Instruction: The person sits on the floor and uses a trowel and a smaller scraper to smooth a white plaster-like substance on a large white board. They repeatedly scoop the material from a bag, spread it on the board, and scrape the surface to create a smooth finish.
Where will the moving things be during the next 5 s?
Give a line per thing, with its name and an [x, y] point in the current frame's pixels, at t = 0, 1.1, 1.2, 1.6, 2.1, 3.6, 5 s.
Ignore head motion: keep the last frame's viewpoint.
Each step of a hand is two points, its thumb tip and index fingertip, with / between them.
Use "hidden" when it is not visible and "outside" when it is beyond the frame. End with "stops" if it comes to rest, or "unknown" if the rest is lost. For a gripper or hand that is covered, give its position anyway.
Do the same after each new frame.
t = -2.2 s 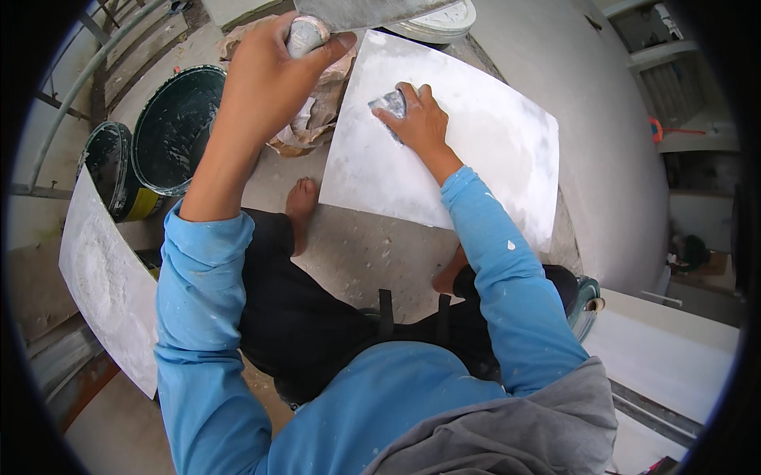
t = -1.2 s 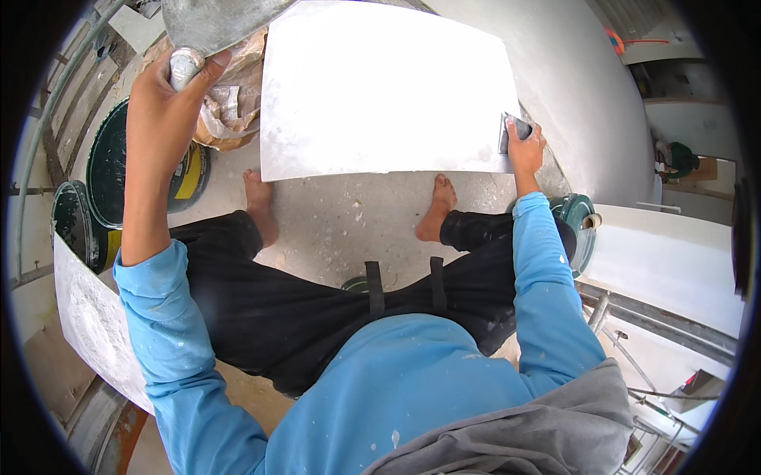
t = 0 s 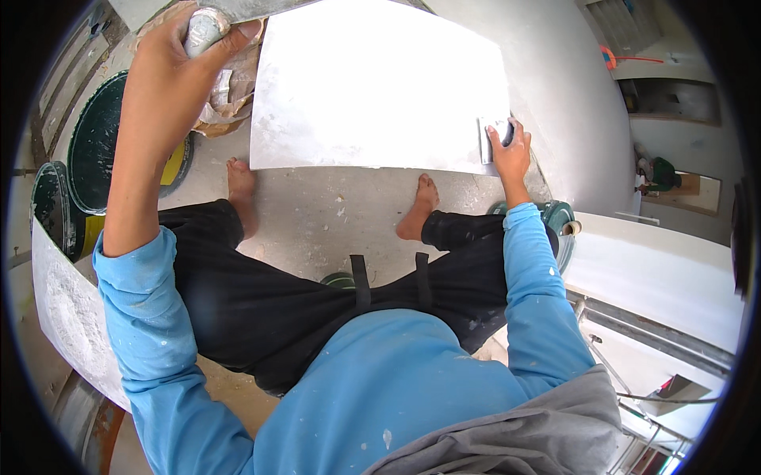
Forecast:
wide metal trowel with grey-orange handle: [226, 12] outside outside outside outside [298, 15] [417, 229]
small dark rectangular scraper: [495, 138] [505, 139] [505, 132] [391, 43] [335, 144] [408, 165] [445, 234]
left hand: [251, 34]/[231, 24] [234, 38]/[213, 35] [235, 38]/[214, 34] [263, 33]/[242, 26] [261, 33]/[240, 39] [299, 57]/[262, 55] [402, 245]/[371, 254]
right hand: [489, 132]/[511, 124] [500, 128]/[526, 141] [505, 123]/[531, 139] [388, 40]/[417, 28] [343, 146]/[351, 102] [429, 165]/[433, 148] [457, 235]/[444, 244]

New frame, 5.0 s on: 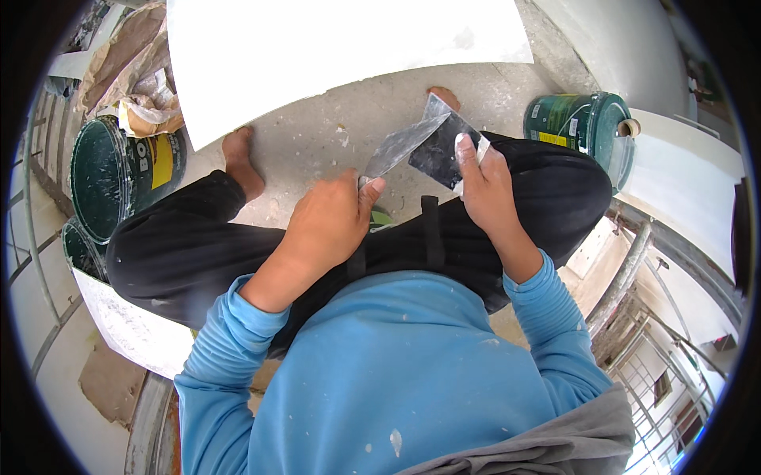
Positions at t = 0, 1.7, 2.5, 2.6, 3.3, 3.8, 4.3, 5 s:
wide metal trowel with grey-orange handle: [395, 151] [303, 91] [288, 30] [296, 30] stops
small dark rectangular scraper: [447, 147] [494, 72] hidden hidden [507, 32] stops
large open green bucket with yellow label: [119, 173] [119, 173] [119, 173] [119, 173] [119, 173] [116, 193] [128, 225] [132, 217]
left hand: [375, 177]/[346, 195] [297, 148]/[284, 160] [304, 52]/[315, 55] [311, 55]/[315, 55] [114, 210]/[134, 208] [133, 223]/[137, 220] [158, 254]/[169, 246] [84, 108]/[75, 128]
right hand: [449, 150]/[442, 162] [522, 75]/[530, 56] [433, 4]/outside [424, 7]/outside outside outside outside [401, 14]/outside

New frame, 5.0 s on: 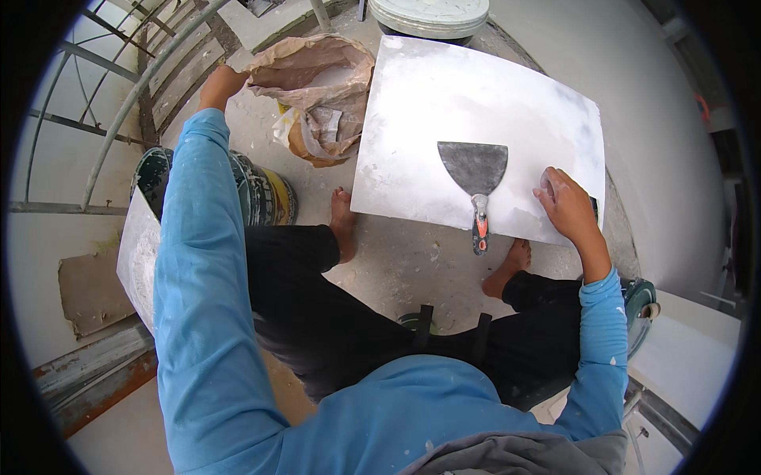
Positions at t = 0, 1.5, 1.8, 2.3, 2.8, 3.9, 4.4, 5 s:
wide metal trowel with grey-orange handle: [476, 179] [321, 95] [292, 94] [311, 102] [311, 103] [302, 113] [306, 122] [294, 132]
brown paper bag of plaster powder: [316, 93] [314, 115] [305, 112] [320, 127] [325, 127] [313, 124] stops
left hand: [255, 70]/[233, 77] [268, 74]/[259, 77] [256, 75]/[251, 82] [270, 71]/[275, 78] [294, 71]/[296, 76] [273, 160]/[276, 152] [285, 161]/[287, 154] [287, 163]/[286, 154]
right hand: [540, 198]/[550, 190] [357, 89]/[366, 81] [313, 86]/[316, 85] [326, 95]/[326, 92] [324, 94]/[327, 89] [299, 95]/[305, 93] [303, 106]/[304, 102] [304, 126]/[303, 123]

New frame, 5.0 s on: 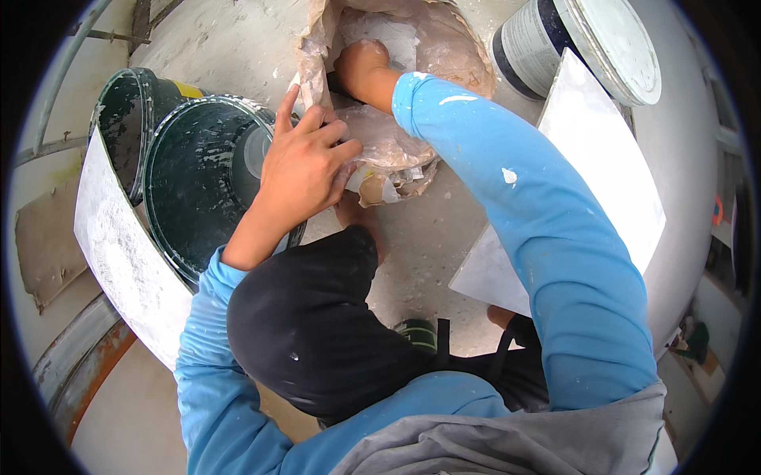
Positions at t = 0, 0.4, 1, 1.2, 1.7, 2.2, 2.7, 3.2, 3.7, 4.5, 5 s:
wide metal trowel with grey-orange handle: [337, 83] [392, 45] [356, 59] [355, 22] [353, 80] [358, 82] [357, 76] [357, 70] [356, 63] [437, 38] [617, 179]
left hand: [345, 166]/[349, 155] [347, 163]/[357, 152] [341, 170]/[346, 161] [341, 168]/[347, 159] [338, 173]/[347, 161] [334, 174]/[350, 161] [340, 175]/[352, 166] [341, 174]/[354, 164] [344, 169]/[368, 129] unknown
right hand: [355, 80]/[353, 74] [388, 29]/[393, 25] [363, 45]/[365, 41] [371, 42]/[371, 27] [328, 68]/[343, 52] [344, 67]/[359, 59] [339, 79]/[344, 67] [347, 78]/[347, 71] [390, 57]/[390, 52] [495, 45]/[493, 44] [646, 204]/[641, 200]

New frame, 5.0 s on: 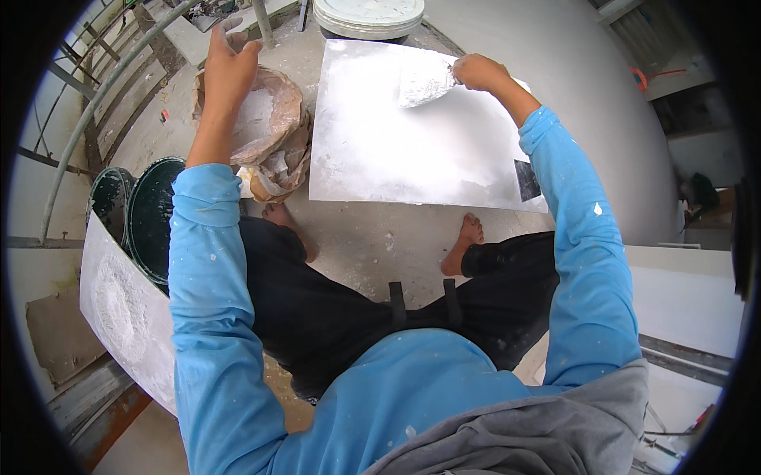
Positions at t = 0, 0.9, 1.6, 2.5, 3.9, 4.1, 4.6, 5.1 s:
wide metal trowel with grey-orange handle: [430, 78] [498, 106] [263, 102] [243, 138] [245, 125] [250, 113] [263, 90] [409, 65]
left hand: [263, 36]/[246, 17] [275, 31]/[262, 11] [406, 267]/[406, 250] [348, 231]/[349, 224] [364, 230]/[363, 210] [375, 234]/[374, 220] [382, 236]/[369, 222] [383, 235]/[366, 210]
right hand: [464, 73]/[467, 77] [517, 91]/[516, 89] [275, 91]/[288, 86] [248, 126]/[251, 126] [257, 113]/[262, 111] [266, 101]/[271, 99] [285, 80]/[292, 79] [432, 63]/[436, 76]

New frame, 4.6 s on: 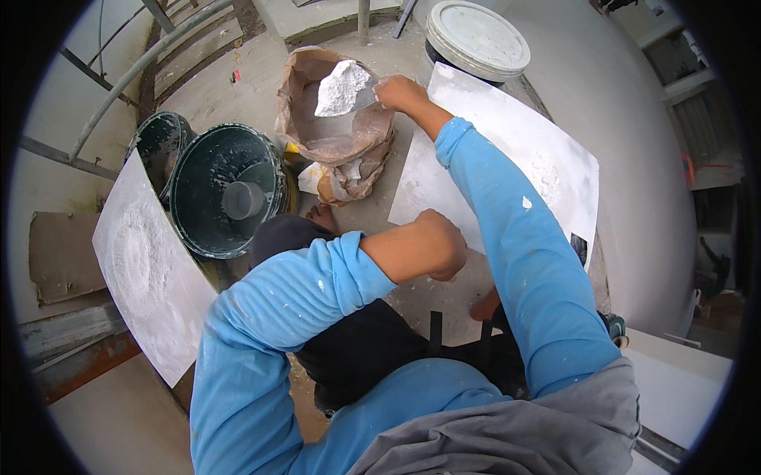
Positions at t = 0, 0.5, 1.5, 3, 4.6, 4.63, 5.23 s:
wide metal trowel with grey-orange handle: [351, 91] [503, 115] [581, 178] [306, 125] [323, 119] [324, 117] [342, 103]
left hand: [448, 277]/[435, 260] [448, 276]/[435, 248] [459, 265]/[445, 237] [421, 274]/[420, 256] [431, 276]/[429, 261] [431, 275]/[429, 261] [457, 281]/[444, 268]
right hand: [377, 89]/[381, 89] [525, 121]/[524, 134] [609, 178]/[603, 173] [316, 118]/[320, 119] [337, 113]/[344, 111] [338, 112]/[346, 110] [359, 103]/[368, 105]

